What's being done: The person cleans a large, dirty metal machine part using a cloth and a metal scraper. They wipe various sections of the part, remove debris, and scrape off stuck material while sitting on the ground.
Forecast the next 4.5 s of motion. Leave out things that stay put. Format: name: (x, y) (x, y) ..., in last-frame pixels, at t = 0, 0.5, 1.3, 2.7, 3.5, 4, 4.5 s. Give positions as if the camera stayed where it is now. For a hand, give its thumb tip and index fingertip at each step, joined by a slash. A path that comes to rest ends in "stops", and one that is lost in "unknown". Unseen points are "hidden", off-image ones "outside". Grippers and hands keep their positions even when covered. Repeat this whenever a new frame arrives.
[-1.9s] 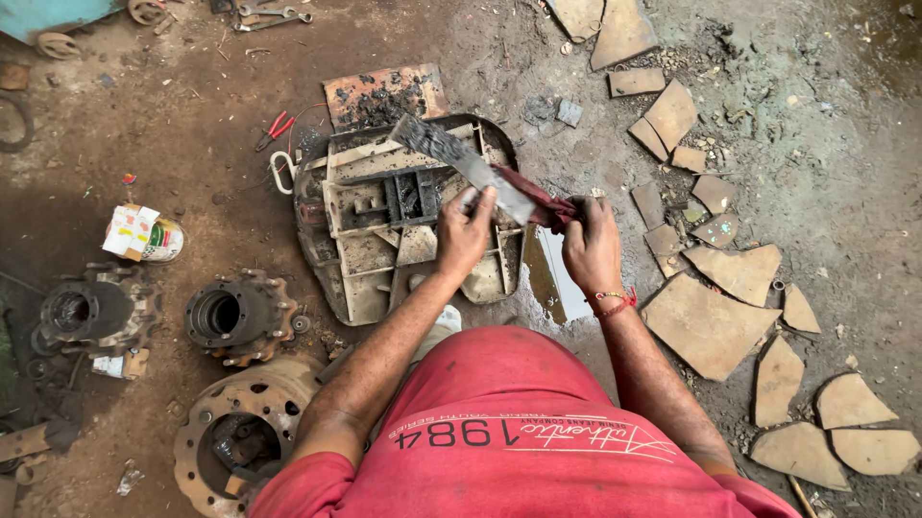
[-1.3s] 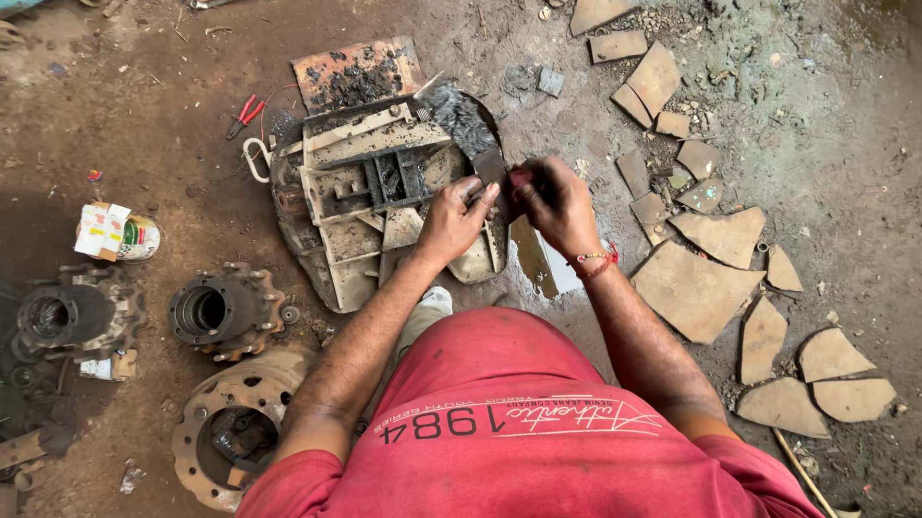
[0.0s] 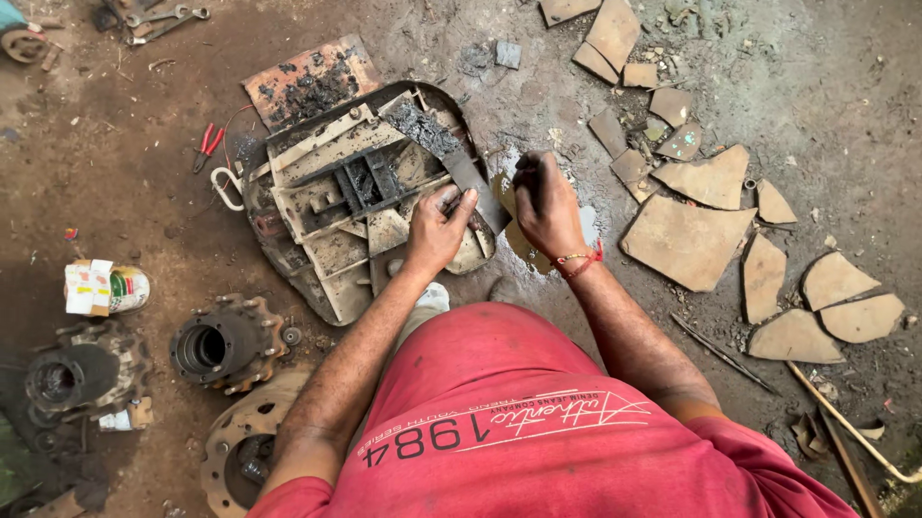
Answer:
bent metal scraper: (454, 158) (507, 169) (432, 190) (479, 65) (455, 127) (448, 118) (454, 116)
dark red cloth: (527, 180) (539, 247) hidden (522, 78) (478, 152) (471, 141) (483, 134)
small greasy metal piece: (451, 203) (487, 224) (428, 226) (486, 190) (444, 201) stops
left hand: (475, 195)/(467, 193) (503, 224)/(504, 212) (444, 221)/(448, 218) (472, 185)/(478, 184) (447, 193)/(453, 196) stops
right hand: (521, 188)/(528, 160) (520, 218)/(513, 200) (444, 233)/(447, 217) (487, 75)/(495, 79) (454, 135)/(462, 142) (452, 123)/(453, 130) (459, 118)/(466, 123)

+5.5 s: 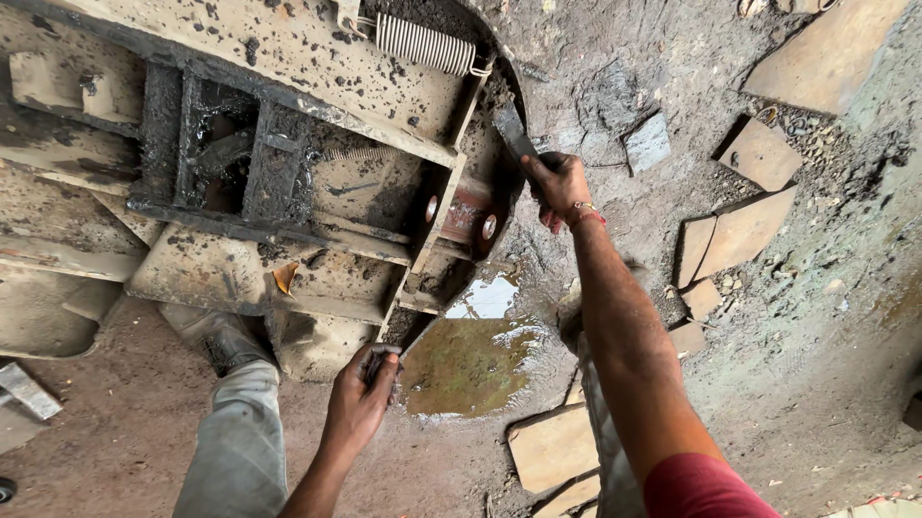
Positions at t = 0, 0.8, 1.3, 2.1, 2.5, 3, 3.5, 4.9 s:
bent metal scraper: (519, 144) outside outside (510, 129) (454, 11) (491, 114) (523, 178) (500, 168)
dark red cloth: (549, 204) (498, 131) (454, 69) hidden hidden hidden (527, 254) (504, 240)
small greasy metal piece: (377, 361) (346, 364) (355, 365) (384, 359) (367, 354) (344, 354) (387, 351) (390, 356)
left hand: (392, 362)/(399, 360) (362, 364)/(372, 359) (371, 366)/(383, 364) (400, 361)/(407, 357) (380, 355)/(388, 352) (369, 351)/(366, 350) (403, 347)/(403, 343) (402, 357)/(406, 352)
right hand: (525, 157)/(525, 165) outside outside (520, 162)/(509, 135) (490, 53)/(453, 8) (485, 161)/(494, 158) (525, 228)/(532, 216) (511, 188)/(501, 191)

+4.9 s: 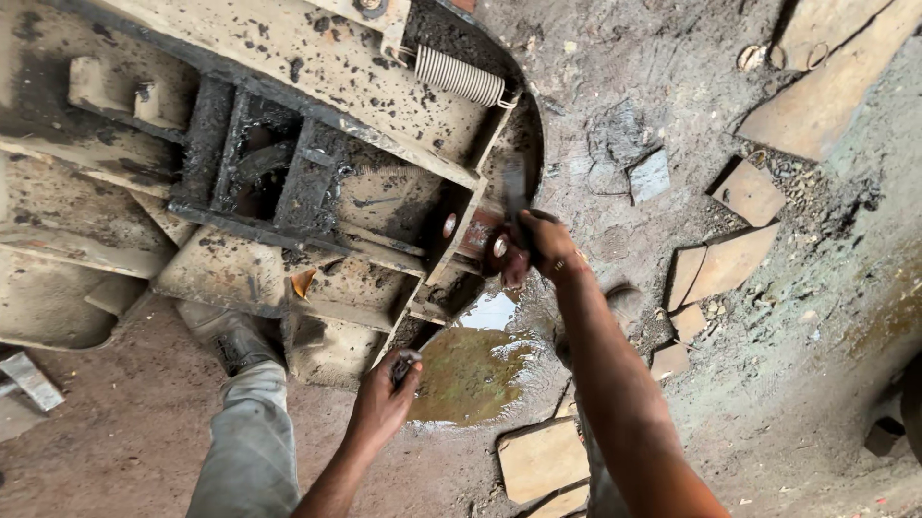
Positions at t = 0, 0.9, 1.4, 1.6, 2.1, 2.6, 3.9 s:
bent metal scraper: (516, 194) (532, 156) (532, 157) (540, 159) (511, 30) hidden (455, 15)
dark red cloth: (516, 262) (549, 228) (546, 232) (551, 235) (516, 172) (483, 113) hidden
small greasy metal piece: (403, 367) (405, 374) (409, 377) (412, 377) (405, 379) (407, 385) (409, 373)
right hand: (526, 214)/(516, 216) (538, 168)/(544, 177) (542, 178)/(542, 191) (550, 180)/(545, 194) (501, 24)/(510, 29) (474, 31)/(477, 30) (498, 53)/(457, 21)

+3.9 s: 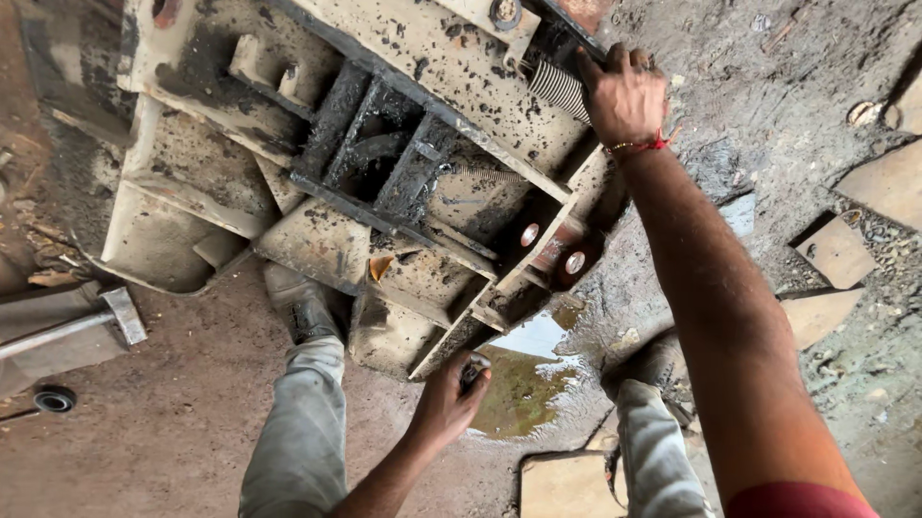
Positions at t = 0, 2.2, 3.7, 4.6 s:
bent metal scraper: (579, 36) hidden (576, 208) (313, 504)
dark red cloth: hidden hidden (567, 284) (530, 513)
right hand: (615, 76)/(579, 42) (641, 117)/(655, 107) (563, 242)/(574, 218) (408, 479)/(408, 435)

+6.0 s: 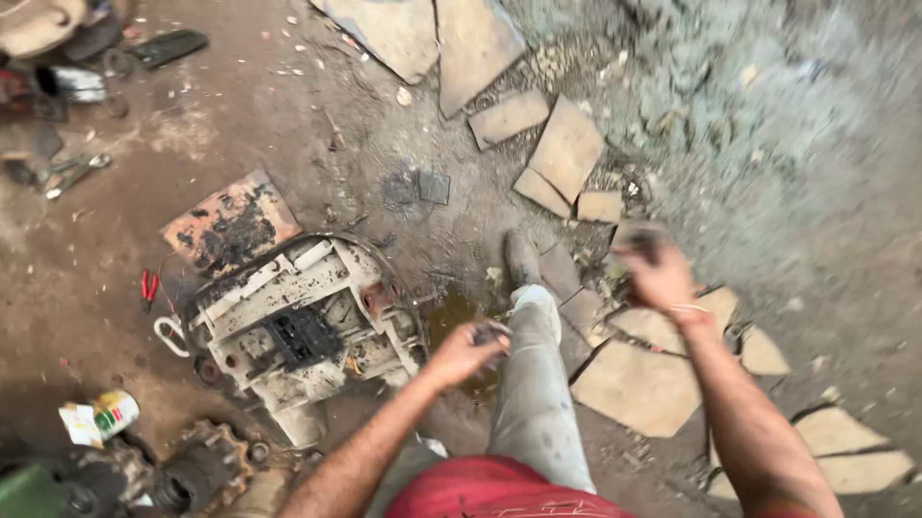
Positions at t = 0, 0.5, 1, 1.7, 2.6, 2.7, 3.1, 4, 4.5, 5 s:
bent metal scraper: (644, 242) (863, 200) outside outside outside outside outside outside (127, 290) (230, 276)
dark red cloth: (628, 281) (821, 283) outside outside outside outside outside outside (83, 277) (198, 261)
small greasy metal piece: (488, 334) hidden hidden (342, 165) (358, 143) (375, 158) (338, 57) (194, 149) (152, 164) (194, 202)
left hand: (500, 337)/(504, 330) outside (402, 255)/(389, 256) (359, 151)/(365, 158) (344, 120)/(376, 132) (351, 134)/(384, 133) (321, 52)/(335, 35) (167, 146)/(191, 140) (140, 177)/(154, 173) (187, 208)/(191, 204)
right hand: (626, 255)/(629, 247) (821, 225)/(832, 243) outside outside outside outside outside outside (105, 272)/(95, 278) (213, 259)/(211, 264)

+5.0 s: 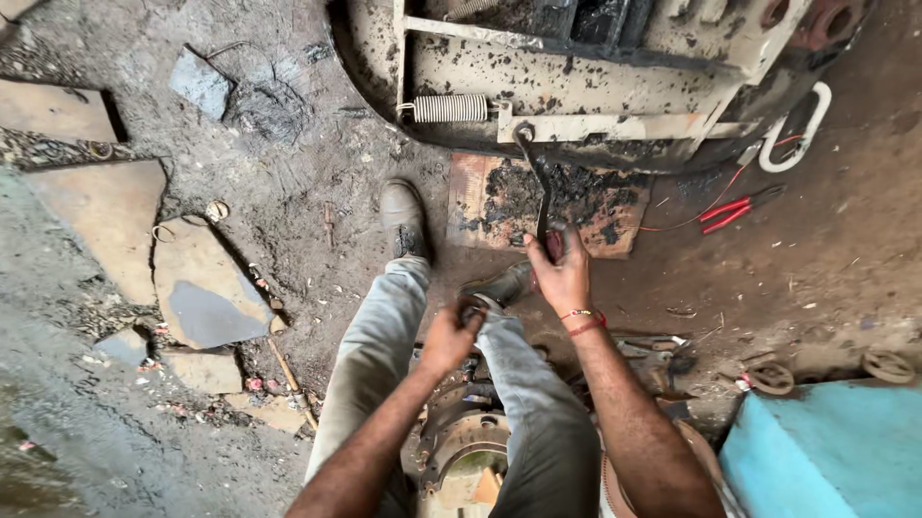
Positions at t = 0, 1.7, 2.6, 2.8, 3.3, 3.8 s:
bent metal scraper: (545, 194) hidden outside outside outside outside
dark red cloth: (550, 252) outside outside outside outside outside
left hand: (483, 313)/(483, 308) outside outside outside outside outside
right hand: (530, 238)/(546, 231) outside outside outside outside outside

